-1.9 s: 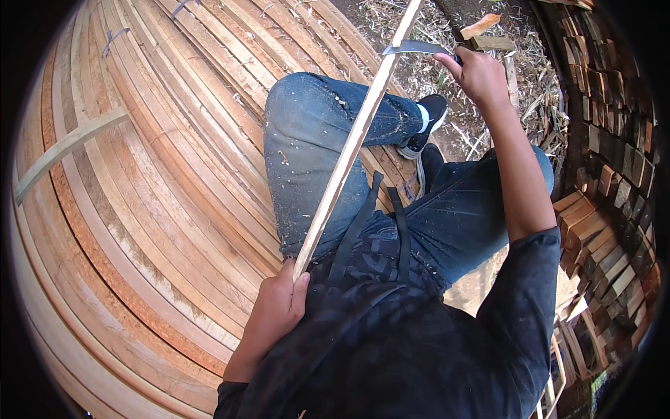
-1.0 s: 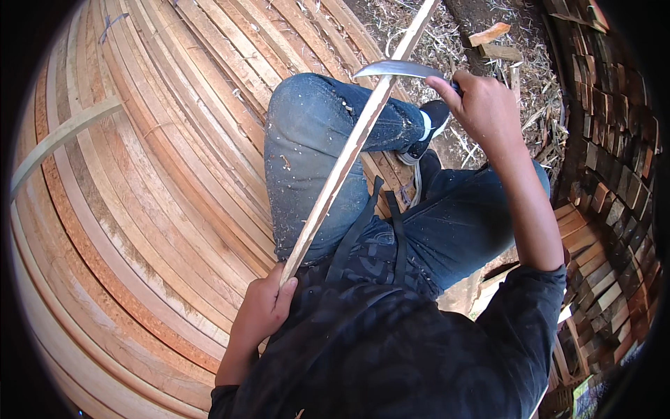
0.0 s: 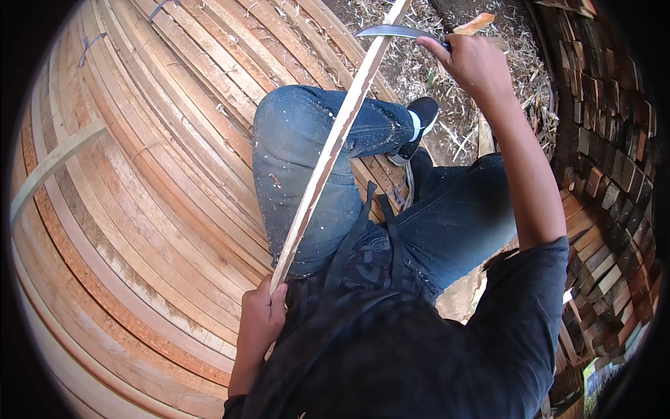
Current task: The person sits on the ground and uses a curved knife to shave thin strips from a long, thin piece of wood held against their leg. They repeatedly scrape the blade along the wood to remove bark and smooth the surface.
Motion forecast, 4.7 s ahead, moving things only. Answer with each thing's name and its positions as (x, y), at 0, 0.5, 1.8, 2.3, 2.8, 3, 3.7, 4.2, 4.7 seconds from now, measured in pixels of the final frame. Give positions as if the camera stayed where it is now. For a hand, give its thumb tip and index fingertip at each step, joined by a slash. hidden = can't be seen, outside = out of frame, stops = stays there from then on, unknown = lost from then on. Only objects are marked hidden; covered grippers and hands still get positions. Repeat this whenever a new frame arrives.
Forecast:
long thin wooden stick: (337, 136) (347, 130) (340, 140) (331, 132) (343, 136) (328, 142) (331, 139) (349, 122) (321, 112)
curved knife with wooden handle: (410, 32) (431, 19) (427, 17) (418, 8) (405, 9) (400, 10) (391, 6) (544, 18) (497, 51)
left hand: (289, 288)/(288, 290) (289, 288)/(287, 292) (284, 299)/(284, 306) (275, 291)/(277, 299) (280, 299)/(281, 305) (279, 298)/(280, 306) (282, 302)/(283, 311) (279, 303)/(276, 310) (268, 259)/(265, 270)
right hand: (412, 50)/(452, 63) (433, 32)/(465, 48) (447, 29)/(473, 42) (429, 19)/(461, 36) (462, 5)/(487, 27) (445, 10)/(478, 28) (436, 2)/(472, 21) (532, 27)/(539, 45) (503, 69)/(509, 91)

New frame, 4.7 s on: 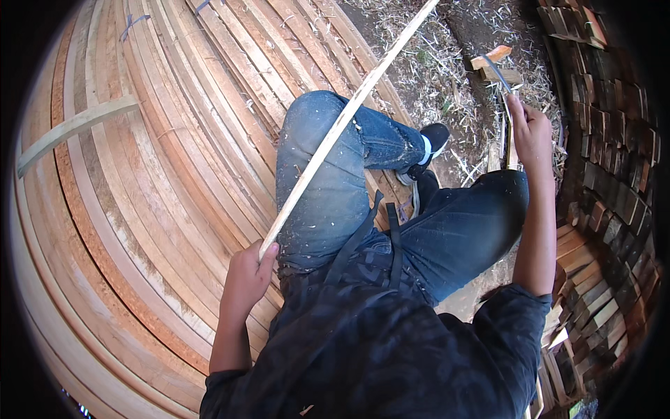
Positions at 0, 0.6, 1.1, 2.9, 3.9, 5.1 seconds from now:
long thin wooden stick: (341, 122) (347, 127) (344, 138) (348, 142) (353, 141) (336, 132)
curved knife with wooden handle: (502, 80) (386, 94) (356, 128) (387, 92) (493, 18) (382, 68)
left hand: (273, 246)/(268, 258) (284, 234)/(278, 242) (285, 238)/(277, 244) (299, 233)/(290, 238) (293, 247)/(284, 251) (280, 239)/(271, 247)
right hand: (506, 95)/(513, 118) (387, 107)/(418, 122) (367, 127)/(405, 131) (402, 88)/(435, 93) (488, 30)/(510, 59) (393, 72)/(425, 78)

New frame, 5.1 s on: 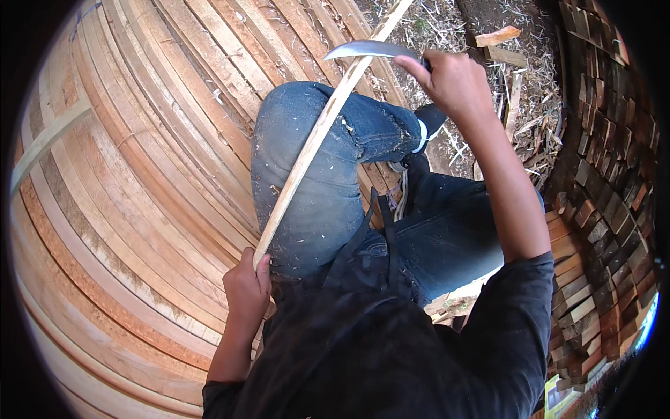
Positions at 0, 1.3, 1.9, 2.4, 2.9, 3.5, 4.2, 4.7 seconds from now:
long thin wooden stick: (323, 124) (369, 50) (399, 34) (322, 140) (248, 261) (289, 187) (319, 162) (308, 184)
curved knife with wooden handle: (385, 49) (416, 14) (516, 36) (499, 66) (373, 172) (343, 174) (370, 149) (364, 154)
left hand: (265, 255)/(256, 261) (262, 257)/(255, 262) (272, 257)/(261, 255) (248, 293)/(250, 283) (228, 317)/(219, 314) (253, 291)/(245, 294) (274, 281)/(268, 287) (277, 279)/(270, 284)
right hand: (401, 58)/(437, 67) (419, 29)/(450, 44) (517, 40)/(521, 66) (480, 83)/(485, 87) (384, 208)/(368, 197) (357, 206)/(344, 195) (386, 184)/(372, 170) (387, 178)/(370, 167)

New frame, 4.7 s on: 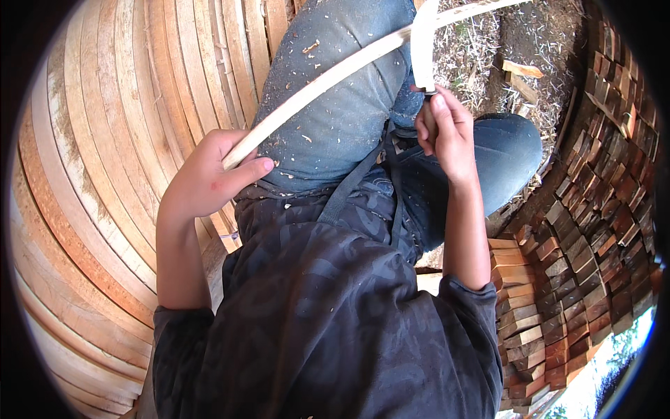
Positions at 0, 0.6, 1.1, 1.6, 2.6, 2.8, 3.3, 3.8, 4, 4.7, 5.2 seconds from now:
long thin wooden stick: (372, 52) (345, 73) (332, 71) (333, 71) (339, 67) (345, 63) (342, 65) (346, 64) (344, 66) stops
curved knife with wooden handle: (423, 65) (436, 71) (480, 66) (471, 64) (442, 66) (401, 79) (421, 73) (406, 85) (397, 81) (403, 84) (394, 86)
left hand: (269, 157)/(251, 167) (198, 120)/(209, 124) (194, 117)/(198, 123) (205, 115)/(200, 127) (210, 119)/(198, 129) (201, 117)/(200, 131) (192, 123)/(206, 129) (197, 122)/(209, 128) (190, 125)/(208, 128) (186, 128)/(209, 123) (175, 131)/(209, 121)
right hand: (439, 93)/(419, 82) (436, 96)/(411, 99) (459, 88)/(433, 83) (458, 85)/(441, 75) (439, 87)/(424, 74) (415, 103)/(406, 91) (410, 115)/(420, 113) (415, 117)/(418, 109) (406, 112)/(406, 103) (401, 122)/(402, 114) (393, 126)/(396, 121)

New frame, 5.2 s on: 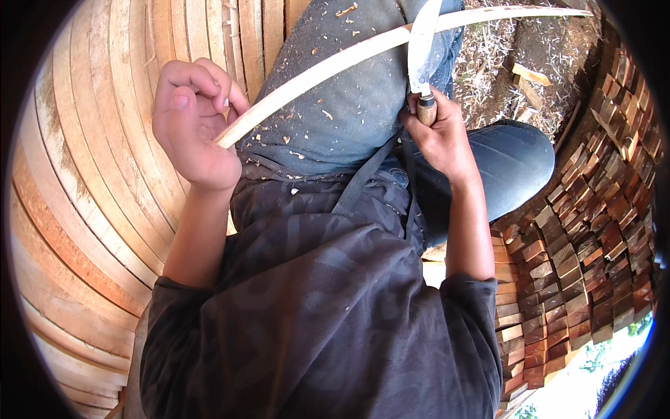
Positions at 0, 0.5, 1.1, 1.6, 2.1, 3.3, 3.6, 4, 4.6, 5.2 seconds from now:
long thin wooden stick: (385, 41) (385, 39) (382, 45) (377, 44) (377, 45) stops
curved knife with wooden handle: (420, 71) (416, 69) (422, 72) (459, 60) (424, 64) (381, 98) (432, 67) (479, 63) (422, 69) (408, 85)
left hand: (168, 96)/(211, 86) (164, 96)/(209, 86) (167, 99)/(212, 87) (164, 98)/(210, 87) (166, 97)/(211, 88) (174, 92)/(218, 85) (160, 101)/(217, 88) (147, 112)/(213, 85) (134, 126)/(196, 67) (134, 124)/(196, 68)
right hand: (413, 113)/(418, 108) (420, 106)/(421, 95) (415, 115)/(414, 105) (434, 97)/(437, 90) (419, 102)/(422, 97) (407, 122)/(408, 116) (430, 99)/(429, 96) (434, 96)/(433, 93) (427, 98)/(424, 93) (400, 126)/(402, 124)

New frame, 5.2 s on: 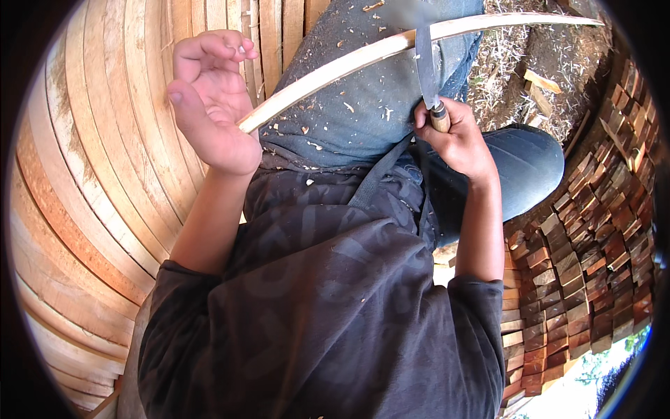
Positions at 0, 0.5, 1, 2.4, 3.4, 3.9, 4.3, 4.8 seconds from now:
curved knife with wooden handle: (428, 84) (442, 70) (428, 77) (421, 76) (437, 64) (430, 68) (469, 54) (472, 61)
right hand: (418, 123)/(420, 121) (442, 97)/(441, 90) (431, 102)/(431, 99) (441, 95)/(439, 93) (448, 95)/(444, 86) (447, 98)/(445, 90) (476, 94)/(472, 79) (473, 104)/(469, 93)

